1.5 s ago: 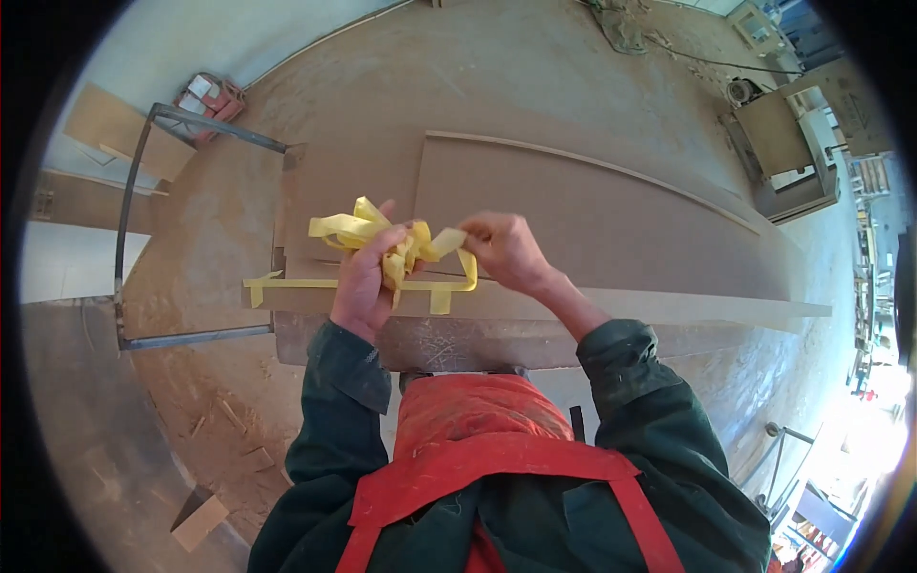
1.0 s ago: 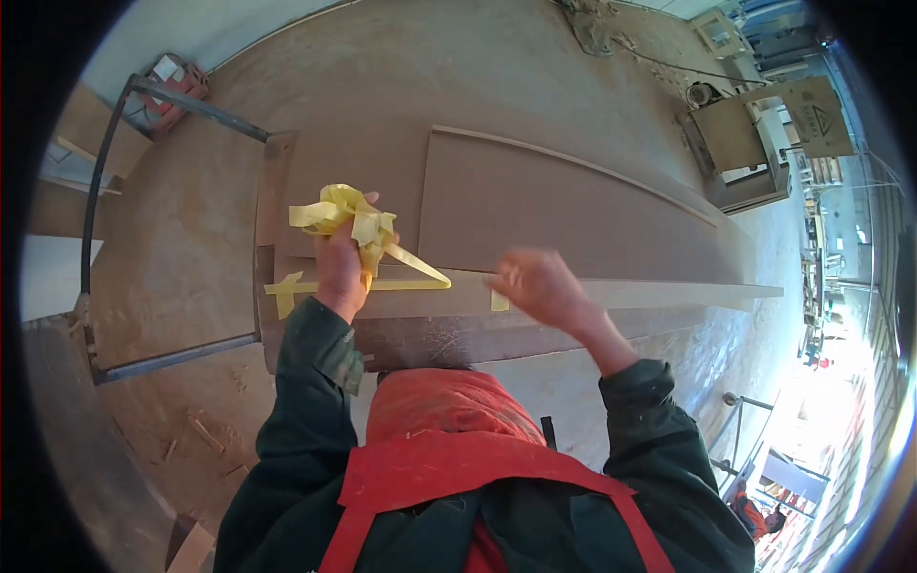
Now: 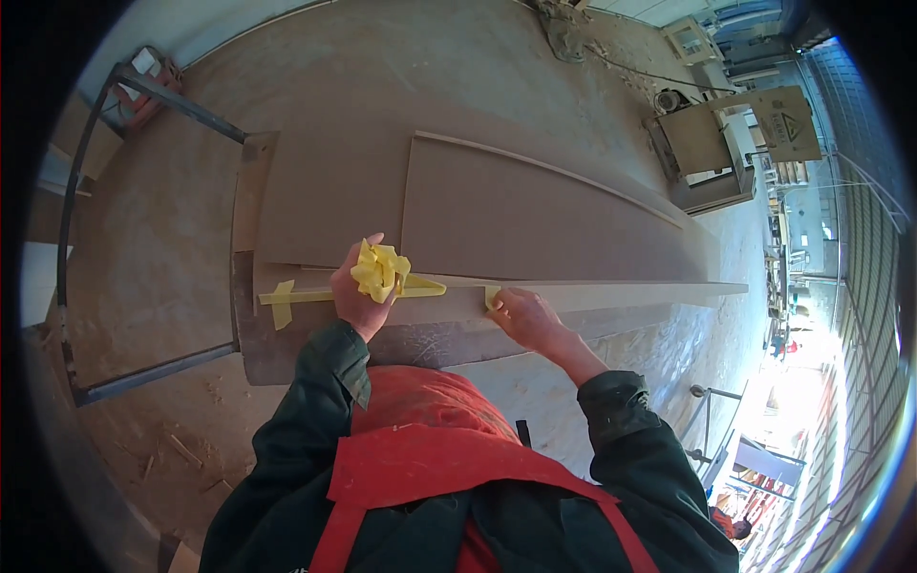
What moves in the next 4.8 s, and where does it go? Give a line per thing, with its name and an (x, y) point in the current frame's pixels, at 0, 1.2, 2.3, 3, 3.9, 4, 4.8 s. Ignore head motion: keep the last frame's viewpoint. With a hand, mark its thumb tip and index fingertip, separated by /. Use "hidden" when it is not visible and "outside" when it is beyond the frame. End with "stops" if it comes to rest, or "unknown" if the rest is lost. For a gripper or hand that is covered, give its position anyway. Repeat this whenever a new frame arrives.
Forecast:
wad of yellow masking tape: (378, 271) (297, 264) (49, 289) (277, 347) (268, 345) (287, 359) (542, 419)
left hand: (397, 268)/(383, 238) (286, 250)/(309, 232) (37, 283)/(42, 265) (273, 339)/(283, 322) (257, 342)/(277, 318) (297, 342)/(324, 322) (554, 420)/(560, 408)
right hand: (495, 312)/(500, 307) (415, 294)/(412, 273) (298, 280)/(309, 281) (267, 277)/(271, 268) (303, 352)/(297, 345) (325, 379)/(317, 355) (556, 447)/(533, 415)

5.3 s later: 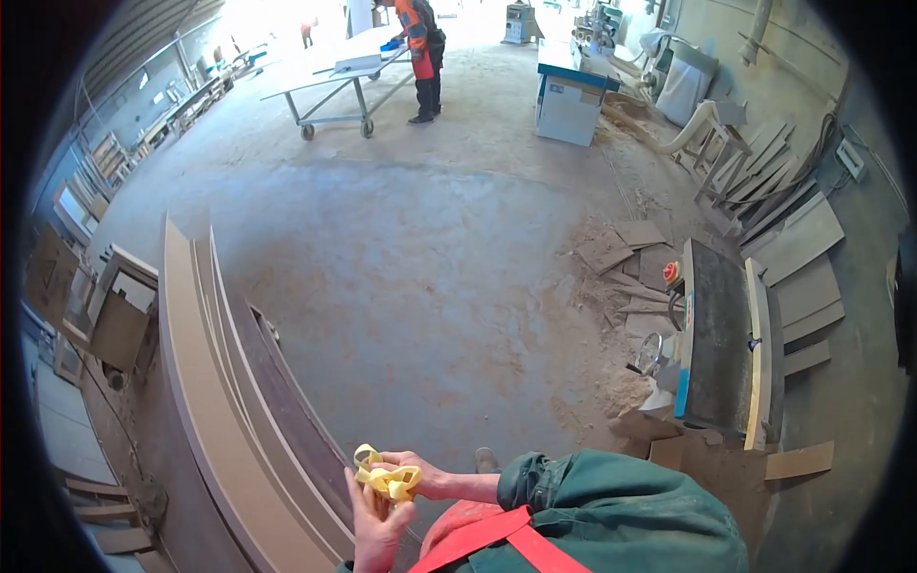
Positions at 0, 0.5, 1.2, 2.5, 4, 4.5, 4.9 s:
wad of yellow masking tape: (387, 478) (402, 409) (427, 385) hidden (310, 201) (257, 167) (246, 161)
left hand: (404, 498)/(379, 468) (405, 409)/(384, 372) (428, 367)/(430, 348) (405, 364)/(400, 337) (289, 193)/(293, 183) (254, 175)/(254, 171) (245, 163)/(246, 160)
right hand: (372, 458)/(365, 468) (391, 400)/(391, 411) (455, 376)/(435, 374) (412, 356)/(408, 363) (313, 192)/(309, 204) (261, 167)/(261, 176) (249, 162)/(253, 171)

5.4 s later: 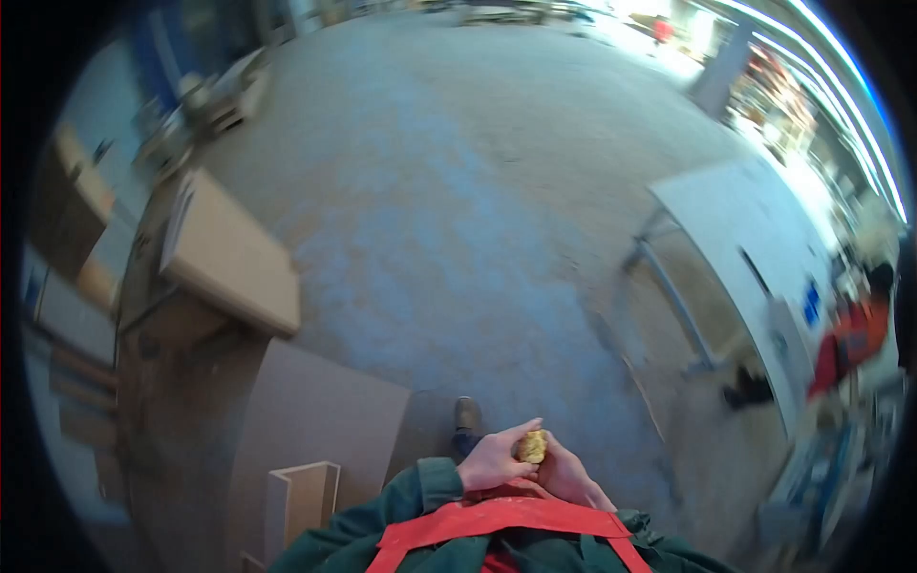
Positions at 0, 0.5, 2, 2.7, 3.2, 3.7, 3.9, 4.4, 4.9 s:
wad of yellow masking tape: (533, 447) (415, 281) (173, 210) (162, 239) (162, 239) hidden hidden hidden hidden
left hand: (530, 462)/(533, 420) (412, 298)/(401, 281) (269, 303)/(274, 315) (288, 277)/(292, 292) (380, 306)/(385, 320) (473, 440)/(478, 452) (530, 428)/(539, 425) outside outside
right hand: (546, 432)/(520, 439) (421, 269)/(419, 286) (173, 213)/(175, 213) (232, 279)/(229, 287) (250, 345)/(250, 353) (358, 467)/(359, 468) (376, 539)/(376, 538) outside outside

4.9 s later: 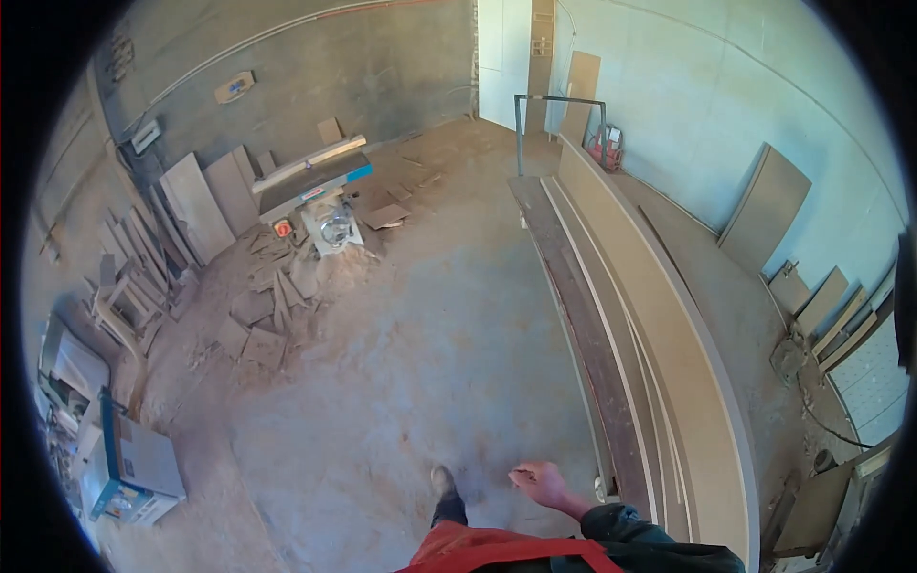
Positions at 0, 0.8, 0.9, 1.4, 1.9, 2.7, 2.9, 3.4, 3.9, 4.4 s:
long MDF panel with raised edges: (656, 301) (656, 301) (656, 301) (656, 301) (656, 301) (656, 301) (656, 301) (656, 301) (596, 350) (583, 353)
metal-handled flatbed cart loaded with boards: (595, 308) (595, 308) (595, 308) (595, 308) (595, 308) (549, 171) (545, 168) (540, 180) (535, 179) (533, 176)
left hand: (419, 543)/(415, 542) (402, 338)/(399, 340) (398, 322)/(395, 325) (419, 200)/(419, 207) (502, 107)/(504, 97) (527, 108)/(533, 105) (530, 109)/(536, 106) (533, 119)/(539, 116) stops
right hand: (514, 474)/(515, 475) (500, 243)/(501, 250) (499, 218)/(500, 225) (501, 208)/(503, 218) (552, 167)/(543, 174) (545, 153)/(539, 163) (541, 157)/(535, 169) (569, 179)/(567, 195) (577, 177)/(576, 186) (571, 178)/(571, 185)

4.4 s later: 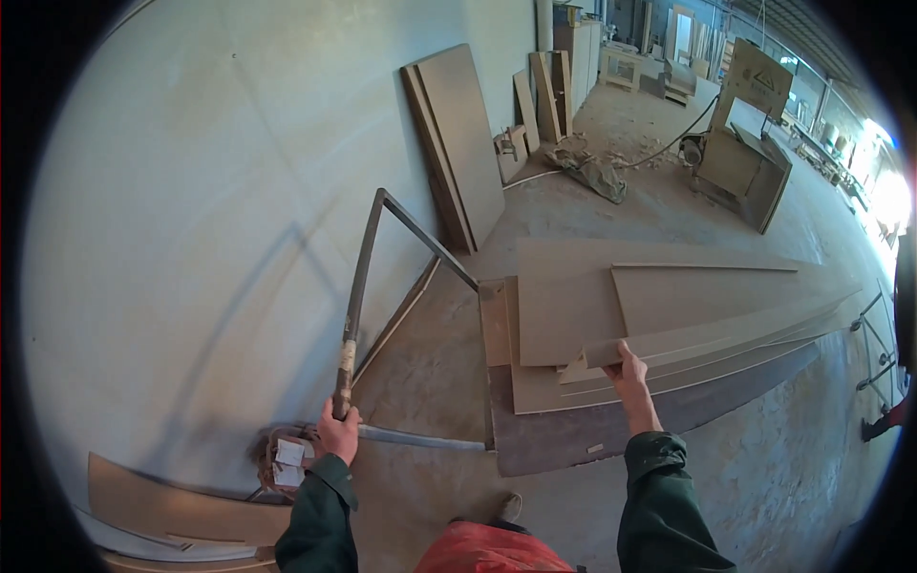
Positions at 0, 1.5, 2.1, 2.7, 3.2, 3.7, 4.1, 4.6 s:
long MDF panel with raised edges: (738, 338) (768, 326) (777, 331) (772, 391) (781, 407) (806, 421) (809, 428) (830, 406)
metal-handled flatbed cart loaded with boards: (630, 418) (708, 383) stops
left hand: (354, 410)/(342, 394) (564, 339)/(578, 297) (567, 348)/(573, 308) (611, 491)/(614, 466) (610, 544)/(601, 542) (727, 497)/(724, 497) (761, 447)/(755, 446) (755, 423)/(755, 418)
right hand: (621, 340)/(616, 346) (596, 508)/(588, 519) (593, 512)/(581, 515) (605, 492)/(590, 482) (628, 560)/(612, 553) outside outside unknown

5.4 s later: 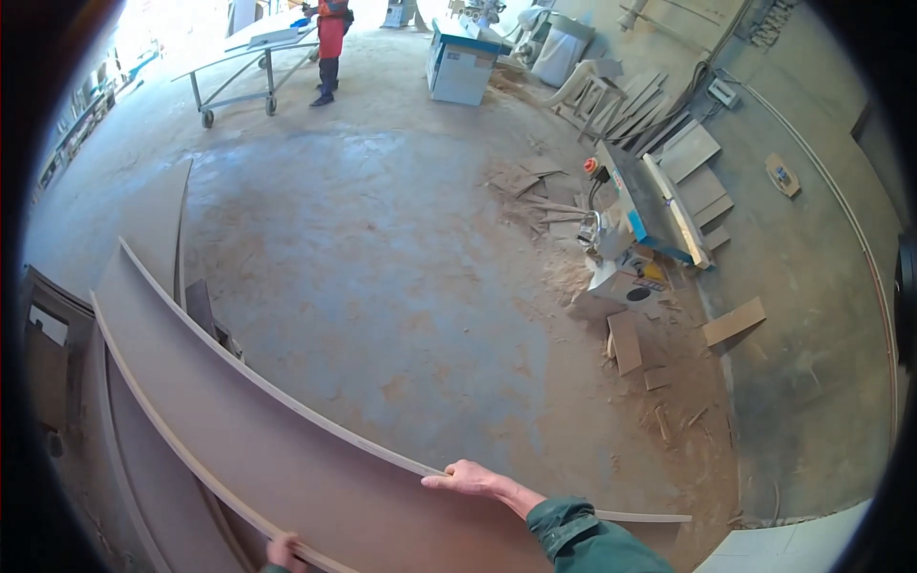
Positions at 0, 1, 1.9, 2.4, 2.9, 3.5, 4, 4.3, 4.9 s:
long MDF panel with raised edges: (315, 487) (476, 538) (628, 402) (657, 304) (648, 234) (637, 207) (636, 203) (635, 183) (635, 183)
left hand: (291, 538)/(290, 536) (322, 516)/(330, 523) (520, 434)/(520, 434) (584, 352)/(582, 352) (570, 296)/(569, 295) (591, 220)/(585, 219) (597, 271)/(584, 276) (510, 296)/(503, 298) (391, 238)/(388, 243)
right hand: (429, 483)/(451, 486) (618, 554)/(627, 536) (685, 547)/(688, 551) (690, 496)/(693, 508) (690, 435)/(691, 451) (683, 357)/(685, 374) (683, 316)/(686, 323) (629, 242)/(629, 244) (513, 176)/(515, 187)

